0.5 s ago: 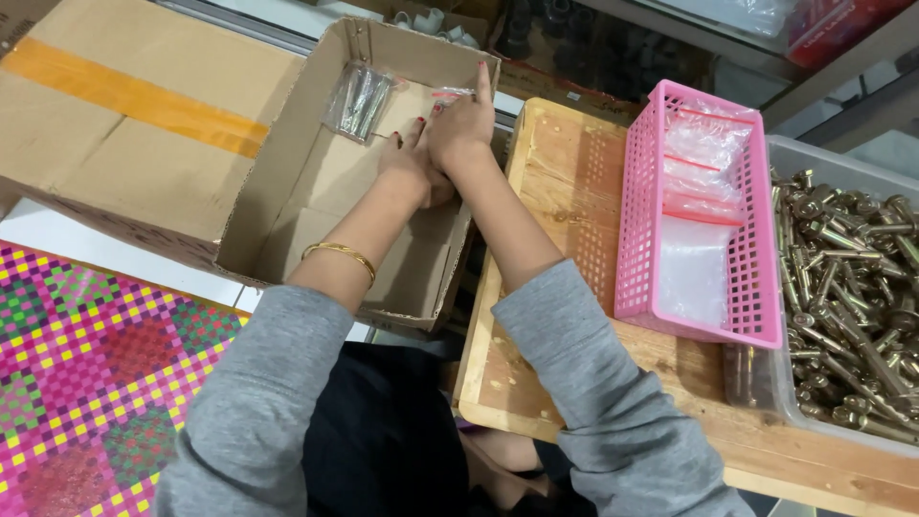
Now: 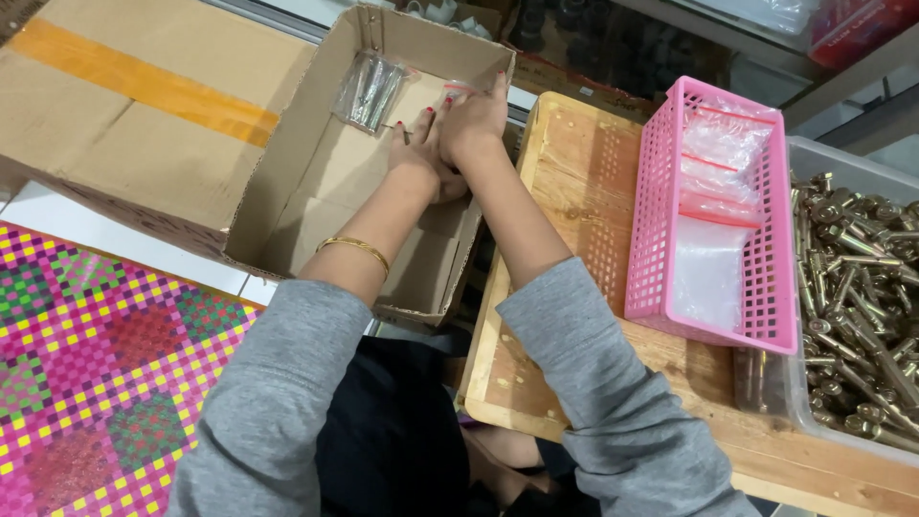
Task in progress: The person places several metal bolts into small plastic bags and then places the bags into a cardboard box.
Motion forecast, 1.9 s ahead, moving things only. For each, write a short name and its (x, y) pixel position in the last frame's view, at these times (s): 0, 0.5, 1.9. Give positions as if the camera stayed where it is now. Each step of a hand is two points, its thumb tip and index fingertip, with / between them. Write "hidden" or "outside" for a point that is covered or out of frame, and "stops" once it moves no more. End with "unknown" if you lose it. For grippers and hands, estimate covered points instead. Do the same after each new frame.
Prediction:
left hand: (456, 178)/(455, 120) (401, 113)/(379, 63) (409, 131)/(379, 75)
right hand: (448, 137)/(458, 108) (430, 109)/(471, 71) (416, 153)/(454, 104)

